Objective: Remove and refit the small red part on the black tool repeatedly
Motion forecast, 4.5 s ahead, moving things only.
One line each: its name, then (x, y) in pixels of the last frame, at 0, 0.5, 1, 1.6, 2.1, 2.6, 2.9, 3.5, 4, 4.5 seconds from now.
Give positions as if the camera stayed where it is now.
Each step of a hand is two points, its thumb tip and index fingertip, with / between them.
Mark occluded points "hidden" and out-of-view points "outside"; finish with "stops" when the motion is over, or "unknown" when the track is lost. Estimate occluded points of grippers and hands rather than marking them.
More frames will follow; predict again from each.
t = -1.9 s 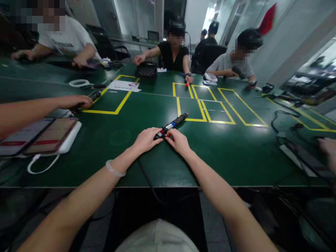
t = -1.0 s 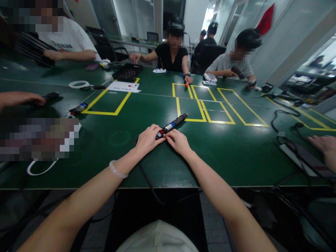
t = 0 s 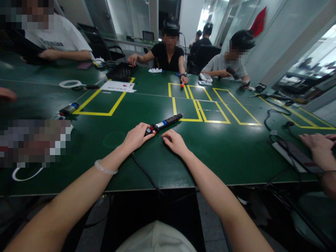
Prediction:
black corded electric screwdriver with blue label: (161, 125) (138, 118) (108, 111) stops
small red part: (154, 132) (132, 125) (106, 121) (108, 120) (126, 127) (147, 134) (159, 139) stops
left hand: (153, 134)/(150, 129) (132, 127)/(127, 123) (108, 121)/(94, 120) (110, 123)/(105, 119) (109, 119)/(105, 117) (161, 133)/(163, 128) (162, 139)/(164, 132) (162, 138)/(161, 135) (160, 135)/(158, 137) (159, 134)/(160, 136)

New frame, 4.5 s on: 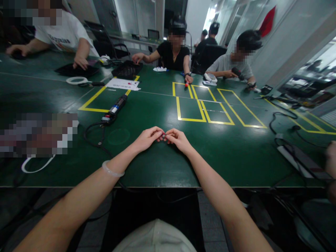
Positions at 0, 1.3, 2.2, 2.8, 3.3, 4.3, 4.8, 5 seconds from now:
left hand: (163, 133)/(164, 134) (164, 138)/(164, 135) stops

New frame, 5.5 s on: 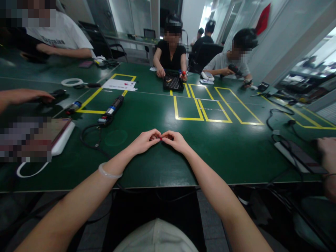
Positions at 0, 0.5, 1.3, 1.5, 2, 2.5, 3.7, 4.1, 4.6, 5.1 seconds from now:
black corded electric screwdriver with blue label: (111, 110) (111, 110) (111, 111) (111, 111) (122, 113) (153, 122) (163, 127) (161, 123) (148, 117) (121, 111)
small red part: (161, 139) (161, 138) (161, 138) (160, 138) (161, 139) (160, 138) (159, 137) (155, 132) (141, 123) (118, 118)
left hand: (161, 139)/(162, 138) (161, 139)/(161, 138) (111, 124)/(98, 121) (112, 124)/(101, 121) (122, 126)/(116, 122) (148, 137)/(146, 129) (160, 140)/(157, 129) (155, 133)/(151, 125) (143, 124)/(138, 119) (120, 119)/(111, 116)

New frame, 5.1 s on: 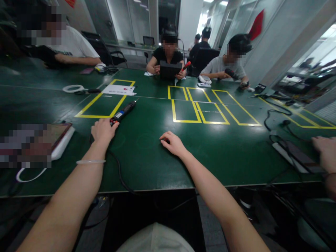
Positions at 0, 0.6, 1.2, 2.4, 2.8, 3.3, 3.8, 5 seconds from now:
small red part: (117, 122) (117, 123) hidden hidden (159, 140) stops
left hand: (118, 123)/(110, 121) (121, 124)/(116, 121) (119, 121)/(116, 120) (160, 141)/(162, 130) (159, 140)/(158, 138) (159, 142)/(158, 139) (126, 121)/(122, 116) (120, 124)/(112, 119)

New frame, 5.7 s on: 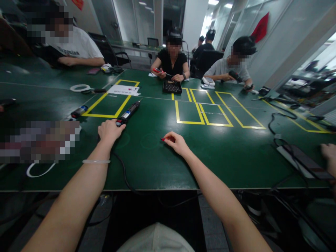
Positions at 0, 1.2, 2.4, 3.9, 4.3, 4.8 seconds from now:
black corded electric screwdriver with blue label: (127, 114) (162, 127) (164, 129) stops
left hand: (126, 124)/(118, 121) (154, 139)/(152, 129) (158, 141)/(156, 132) stops

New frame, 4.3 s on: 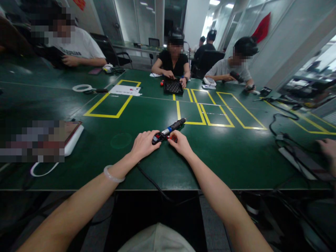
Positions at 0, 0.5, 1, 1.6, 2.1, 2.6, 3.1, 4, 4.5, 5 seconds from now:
black corded electric screwdriver with blue label: (167, 131) (168, 131) (168, 131) (168, 131) (167, 131) (167, 131) (152, 124) (132, 116) (124, 115) (124, 114)
small red part: (169, 138) (168, 139) (162, 141) (161, 141) (161, 140) (162, 140) (147, 131) (128, 124) (120, 122) (119, 122)
left hand: (160, 143)/(159, 133) (160, 143)/(159, 133) (160, 143)/(159, 132) (162, 144)/(160, 135) (162, 143)/(158, 134) (161, 142)/(155, 138) (147, 134)/(141, 130) (129, 124)/(122, 123) (123, 122)/(112, 122) (122, 122)/(115, 119)
right hand: (169, 140)/(171, 139) (169, 141)/(171, 140) (163, 144)/(163, 144) (163, 143)/(161, 143) (164, 142)/(161, 142) (166, 141)/(163, 141) stops

